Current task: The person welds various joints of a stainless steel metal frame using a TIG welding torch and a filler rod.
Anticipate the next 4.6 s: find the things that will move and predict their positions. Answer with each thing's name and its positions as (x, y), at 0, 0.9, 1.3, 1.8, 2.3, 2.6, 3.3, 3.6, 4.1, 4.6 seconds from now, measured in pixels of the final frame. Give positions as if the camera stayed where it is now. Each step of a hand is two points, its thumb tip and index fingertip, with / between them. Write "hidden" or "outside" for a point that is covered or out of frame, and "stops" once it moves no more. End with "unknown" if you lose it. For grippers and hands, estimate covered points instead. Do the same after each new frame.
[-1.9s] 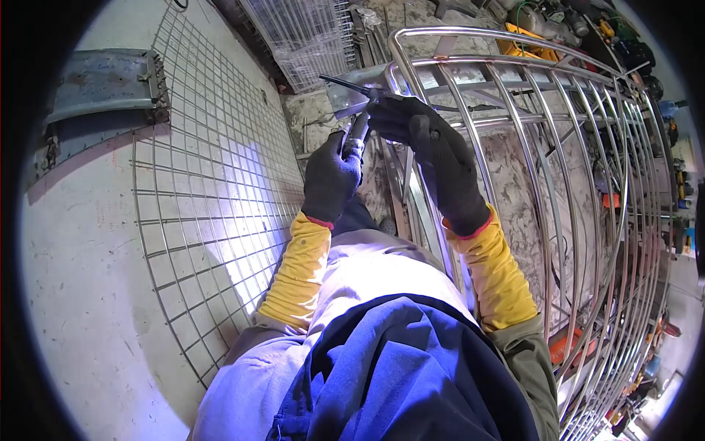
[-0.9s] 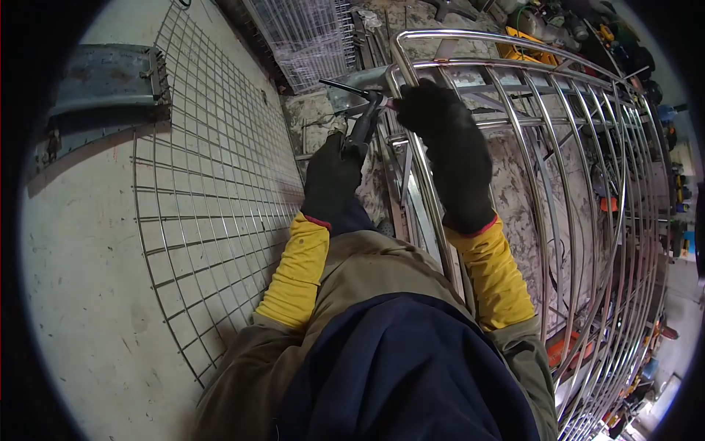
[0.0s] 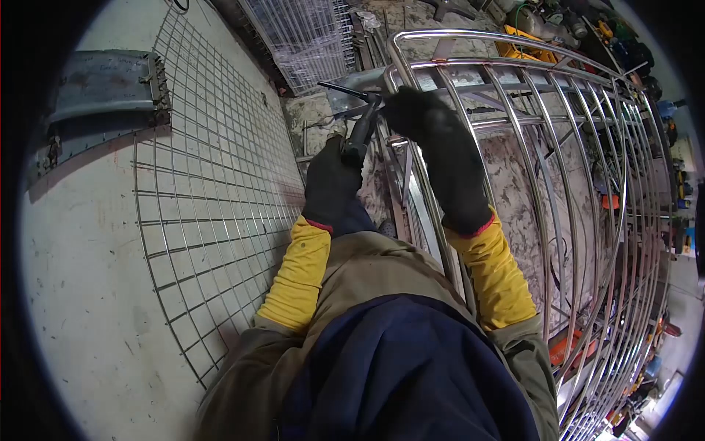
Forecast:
right hand: (436, 118)/(405, 98) (446, 115)/(413, 92) (491, 111)/(454, 77) (455, 114)/(431, 86) (495, 110)/(466, 74) (451, 109)/(413, 85) (442, 122)/(400, 97) (468, 106)/(427, 81) (493, 108)/(451, 77) (480, 107)/(439, 78)

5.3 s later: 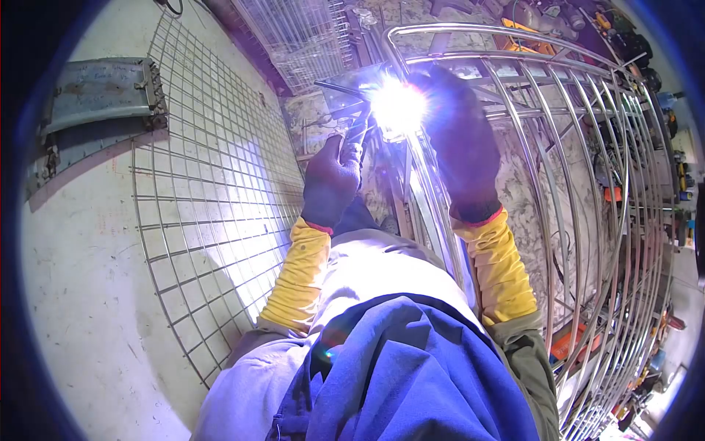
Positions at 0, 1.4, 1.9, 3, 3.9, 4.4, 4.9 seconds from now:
right hand: (475, 98)/(432, 71) (490, 100)/(443, 73) (448, 107)/(418, 85) (480, 101)/(439, 73) (474, 101)/(433, 72) (442, 108)/(410, 91) (462, 99)/(424, 76)

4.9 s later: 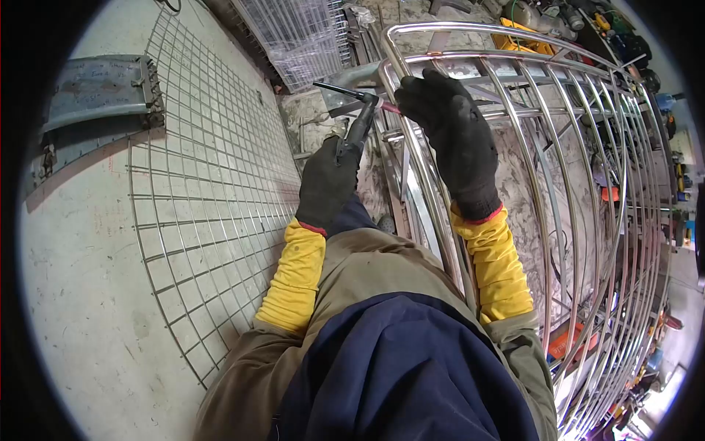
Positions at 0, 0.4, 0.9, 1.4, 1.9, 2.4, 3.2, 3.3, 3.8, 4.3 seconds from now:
right hand: (462, 99)/(424, 74) (452, 107)/(413, 83) (470, 100)/(434, 73) (470, 101)/(431, 72) (468, 103)/(432, 74) (449, 103)/(420, 74) (463, 108)/(433, 75) (455, 113)/(432, 76) (461, 99)/(428, 73) (460, 102)/(426, 75)

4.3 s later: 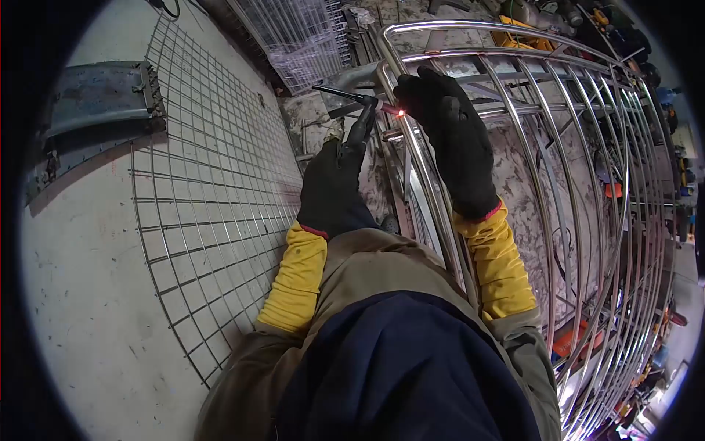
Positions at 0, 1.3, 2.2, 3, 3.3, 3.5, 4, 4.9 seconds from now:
black TIG welding torch: (360, 128) (360, 129) (360, 131) (361, 135) (360, 135) (360, 136) (297, 173) (303, 184)
left hand: (356, 148)/(345, 149) (352, 151)/(346, 152) (350, 152)/(344, 157) (354, 159)/(347, 160) (356, 156)/(349, 148) (354, 157)/(345, 149) (301, 176)/(310, 175) (308, 183)/(314, 185)
right hand: (456, 100)/(422, 74) (452, 103)/(426, 74) (456, 98)/(422, 71) (455, 102)/(425, 73) (441, 116)/(432, 81) (444, 119)/(434, 95) (429, 196)/(441, 161) (429, 198)/(440, 158)

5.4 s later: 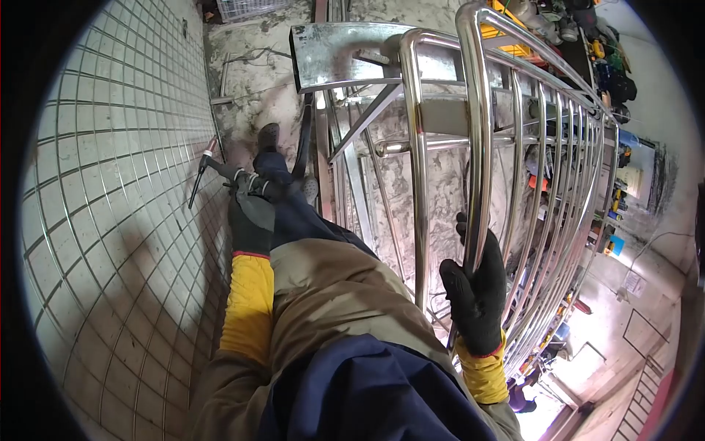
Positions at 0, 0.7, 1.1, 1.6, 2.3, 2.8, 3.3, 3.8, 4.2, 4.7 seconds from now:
black TIG welding torch: (232, 174) (231, 163) (226, 163) (233, 166) (233, 168) (218, 155) outside outside outside (236, 34)
left hand: (239, 178)/(253, 173) (243, 175)/(256, 167) (233, 175)/(243, 166) (248, 179)/(257, 171) (243, 183)/(254, 171) (226, 161)/(235, 158) outside (370, 3)/outside outside (244, 56)/(253, 53)
right hand: (443, 267)/(474, 224) (446, 292)/(432, 243) (455, 262)/(456, 225) (483, 255)/(449, 236) (451, 275)/(442, 262) (448, 267)/(442, 267) (450, 273)/(444, 268) (461, 273)/(470, 261) (457, 260)/(469, 248) (455, 270)/(502, 250)

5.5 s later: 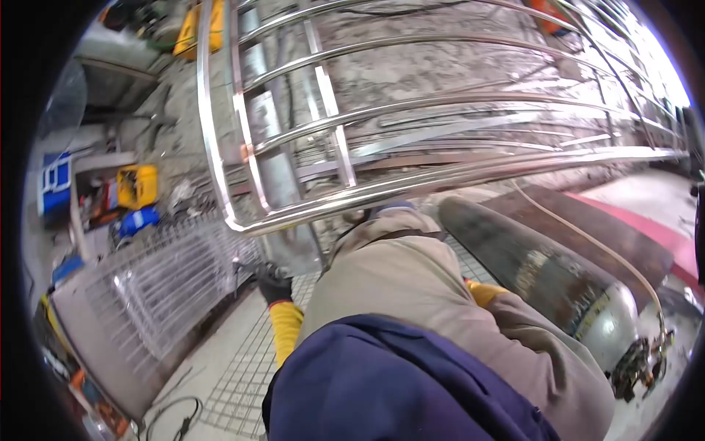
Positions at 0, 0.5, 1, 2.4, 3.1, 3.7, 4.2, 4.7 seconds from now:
black TIG welding torch: (260, 270) (259, 272) (256, 283) (195, 270) (106, 247) (65, 156) (83, 108) (120, 59)
left hand: (284, 271)/(278, 271) (279, 268)/(270, 267) (257, 282)/(261, 276) (196, 276)/(201, 272) (112, 257)/(118, 245) (64, 168)/(72, 155) (81, 118)/(89, 111) (114, 68)/(124, 60)
right hand: (464, 282)/(464, 284) (444, 256)/(444, 257) (430, 239)/(432, 240) (392, 288)/(398, 290) (341, 278)/(348, 280) (217, 175)/(221, 164) (224, 100)/(212, 75) (213, 99)/(213, 88)

